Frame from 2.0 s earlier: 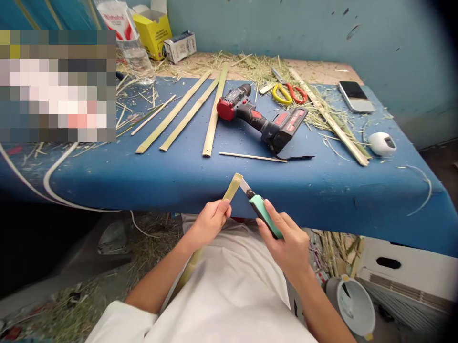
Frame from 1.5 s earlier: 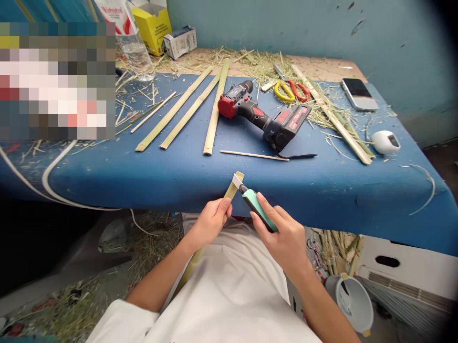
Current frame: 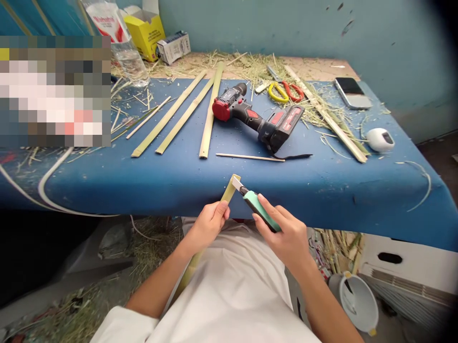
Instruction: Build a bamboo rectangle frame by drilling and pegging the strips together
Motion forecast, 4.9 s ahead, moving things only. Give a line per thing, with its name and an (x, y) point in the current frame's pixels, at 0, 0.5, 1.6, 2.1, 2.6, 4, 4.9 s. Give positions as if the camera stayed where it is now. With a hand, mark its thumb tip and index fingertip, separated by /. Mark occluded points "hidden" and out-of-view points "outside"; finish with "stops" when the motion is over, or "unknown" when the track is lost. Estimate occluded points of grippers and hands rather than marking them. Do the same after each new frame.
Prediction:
flat bamboo strip: (199, 253) (198, 254) (199, 254) (160, 206) (158, 177) (152, 160) (152, 160)
mint green utility knife: (258, 207) (254, 208) (276, 200) (285, 186) (324, 163) (332, 144) (332, 144)
red and black cordless drill: (254, 118) (254, 118) (254, 118) (254, 118) (254, 118) (311, 73) (351, 125)
left hand: (228, 201)/(225, 218) (229, 201)/(224, 219) (228, 202)/(224, 219) (170, 176)/(176, 175) (184, 172)/(203, 154) (218, 161)/(224, 153) (228, 159)/(233, 155)
right hand: (257, 216)/(259, 196) (255, 216)/(257, 196) (271, 207)/(279, 187) (281, 199)/(295, 179) (317, 176)/(343, 156) (277, 77)/(280, 81) (313, 141)/(326, 128)

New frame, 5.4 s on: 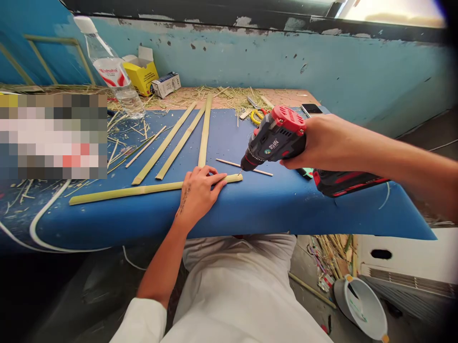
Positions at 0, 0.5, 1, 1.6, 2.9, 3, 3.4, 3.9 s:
red and black cordless drill: (312, 152) (311, 152) (312, 152) (312, 152) (312, 142) (313, 139) (317, 155) (310, 152)
right hand: (287, 164)/(298, 155) (288, 164)/(299, 155) (288, 163)/(298, 155) (288, 163)/(297, 156) (284, 155)/(293, 142) (284, 155)/(295, 143) (280, 171)/(289, 157) (278, 169)/(289, 158)

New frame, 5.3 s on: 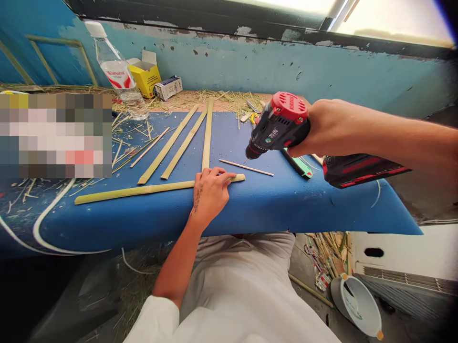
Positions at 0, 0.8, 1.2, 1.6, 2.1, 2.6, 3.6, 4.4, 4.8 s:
red and black cordless drill: (318, 139) (313, 154) (312, 153) (310, 152) (310, 152) (308, 150) (306, 149) (303, 149) (297, 156)
right hand: (292, 153)/(298, 143) (288, 163)/(296, 155) (288, 162)/(297, 155) (285, 164)/(293, 155) (287, 163)/(294, 160) (289, 161)/(298, 156) (283, 162)/(290, 155) (276, 163)/(287, 155) (276, 167)/(285, 161)

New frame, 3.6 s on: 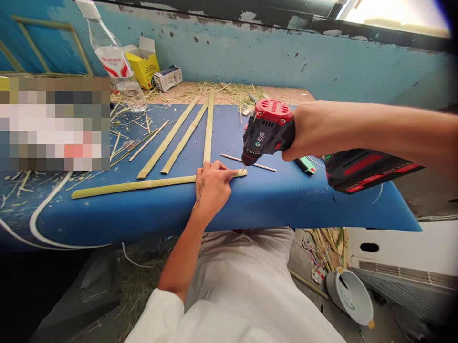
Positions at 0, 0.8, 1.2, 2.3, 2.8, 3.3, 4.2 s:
flat bamboo strip: (159, 183) (159, 182) (160, 180) (161, 184) (160, 183) (158, 186) (137, 211)
red and black cordless drill: (313, 142) (309, 142) (303, 149) (308, 154) (312, 157) (331, 159) (340, 162)
left hand: (228, 175)/(238, 172) (228, 175)/(235, 169) (229, 172)/(237, 168) (231, 176)/(236, 168) (233, 177)/(236, 168) (234, 176)/(239, 166) (231, 164)/(226, 151)
right hand: (288, 156)/(295, 148) (280, 157)/(292, 149) (281, 162)/(290, 155) (264, 163)/(278, 158) (267, 171)/(283, 170) (273, 171)/(294, 168) (301, 172)/(311, 168)

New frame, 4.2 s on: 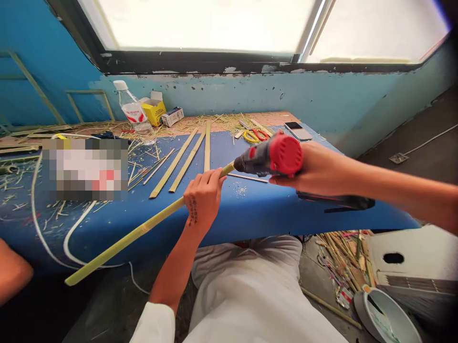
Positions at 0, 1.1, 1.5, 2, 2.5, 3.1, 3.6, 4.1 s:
flat bamboo strip: (154, 221) (200, 217) (202, 211) (197, 206) (193, 208) (197, 208) (199, 210) (184, 209)
red and black cordless drill: (301, 170) (296, 231) (295, 248) (293, 238) (282, 217) (288, 214) (289, 211) (312, 222)
left hand: (225, 179)/(221, 169) (254, 196)/(255, 194) (246, 187)/(245, 188) (238, 180)/(238, 183) (234, 178)/(234, 181) (238, 182)/(238, 185) (235, 183)/(235, 185) (220, 174)/(219, 183)

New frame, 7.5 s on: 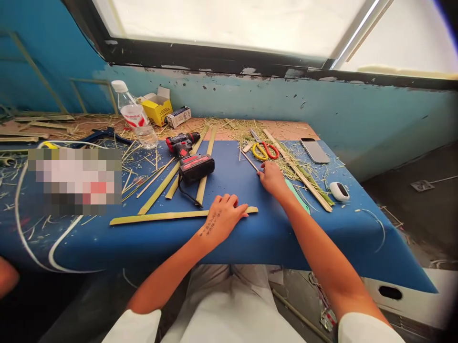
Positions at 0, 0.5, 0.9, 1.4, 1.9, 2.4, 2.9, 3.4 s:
thin round bamboo stick: (254, 166) (293, 204) (296, 201) (282, 199) (272, 208) (259, 186) (258, 196) (290, 187)
left hand: (247, 215)/(244, 209) (242, 214)/(243, 208) (242, 214)/(243, 209) (241, 213)/(242, 210) (241, 213)/(242, 210) (240, 213)/(240, 210) (239, 214)/(237, 211) (235, 207)/(236, 208)
right hand: (260, 173)/(259, 168) (279, 206)/(273, 204) (303, 196)/(290, 203) (286, 195)/(279, 202) (274, 212)/(270, 217) (262, 180)/(261, 191) (261, 185)/(260, 196) (294, 175)/(277, 177)

